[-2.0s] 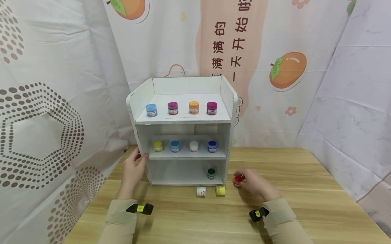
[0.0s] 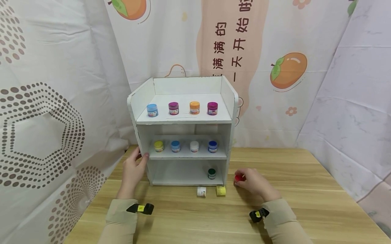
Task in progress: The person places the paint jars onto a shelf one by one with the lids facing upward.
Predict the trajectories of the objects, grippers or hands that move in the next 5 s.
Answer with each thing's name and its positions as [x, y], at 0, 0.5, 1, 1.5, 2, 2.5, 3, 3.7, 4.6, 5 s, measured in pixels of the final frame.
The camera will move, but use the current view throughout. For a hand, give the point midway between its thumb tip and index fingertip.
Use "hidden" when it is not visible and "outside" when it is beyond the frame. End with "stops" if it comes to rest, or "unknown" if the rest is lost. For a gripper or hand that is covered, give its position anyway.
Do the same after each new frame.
red paint jar: [238, 180] [238, 175] [236, 175] [223, 178] [208, 179] [200, 175] [196, 171] stops
right hand: [240, 181] [239, 178] [236, 178] [224, 181] [208, 182] [200, 178] [197, 175] [196, 175] [197, 175] [204, 175]

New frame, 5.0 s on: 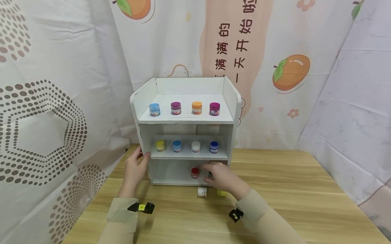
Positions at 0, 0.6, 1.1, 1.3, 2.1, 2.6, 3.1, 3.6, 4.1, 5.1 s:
right hand: [205, 175] [219, 175] [230, 176] [231, 180] [223, 194] [222, 193] [222, 197] [222, 193] [221, 192] [222, 202]

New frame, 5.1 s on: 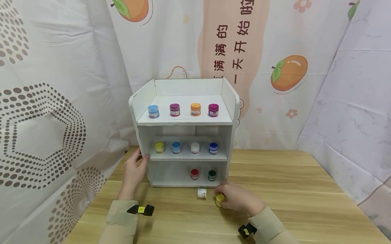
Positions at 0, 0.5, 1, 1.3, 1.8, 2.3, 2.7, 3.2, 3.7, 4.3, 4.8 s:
yellow paint jar: [220, 199] [220, 200] [220, 200] [220, 201] [219, 201] [219, 201] [219, 201] [218, 200] [218, 200] [218, 193] [206, 190]
right hand: [222, 203] [226, 196] [223, 201] [223, 204] [221, 204] [221, 194] [223, 199] [221, 203] [221, 203] [220, 196] [207, 193]

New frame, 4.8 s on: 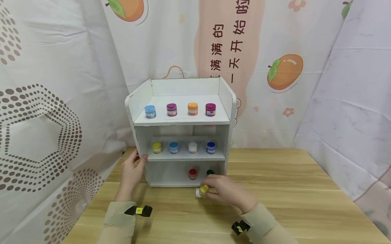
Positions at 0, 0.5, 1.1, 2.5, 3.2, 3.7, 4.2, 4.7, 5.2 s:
yellow paint jar: [204, 190] [191, 175] [180, 172] stops
left hand: [145, 152] [146, 152] [145, 152] [146, 152] [146, 152] [138, 146] [149, 148] [182, 163] [192, 170]
right hand: [205, 193] [193, 178] [180, 177] [178, 176] [188, 182] [217, 166] [237, 149] [232, 150] [231, 151]

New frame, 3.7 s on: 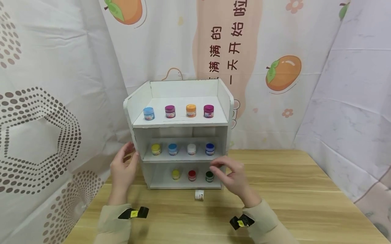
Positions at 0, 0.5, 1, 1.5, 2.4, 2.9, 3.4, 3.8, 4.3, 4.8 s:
white paint jar: [199, 195] [199, 195] [199, 195] [199, 195] [199, 195] [200, 195] [191, 186] [171, 177] hidden hidden
left hand: [136, 148] [147, 149] [180, 164] [190, 171] [206, 196] [204, 199] [195, 189] [176, 179] [170, 173] [168, 176]
right hand: [215, 168] [235, 150] [230, 152] [229, 153] unknown

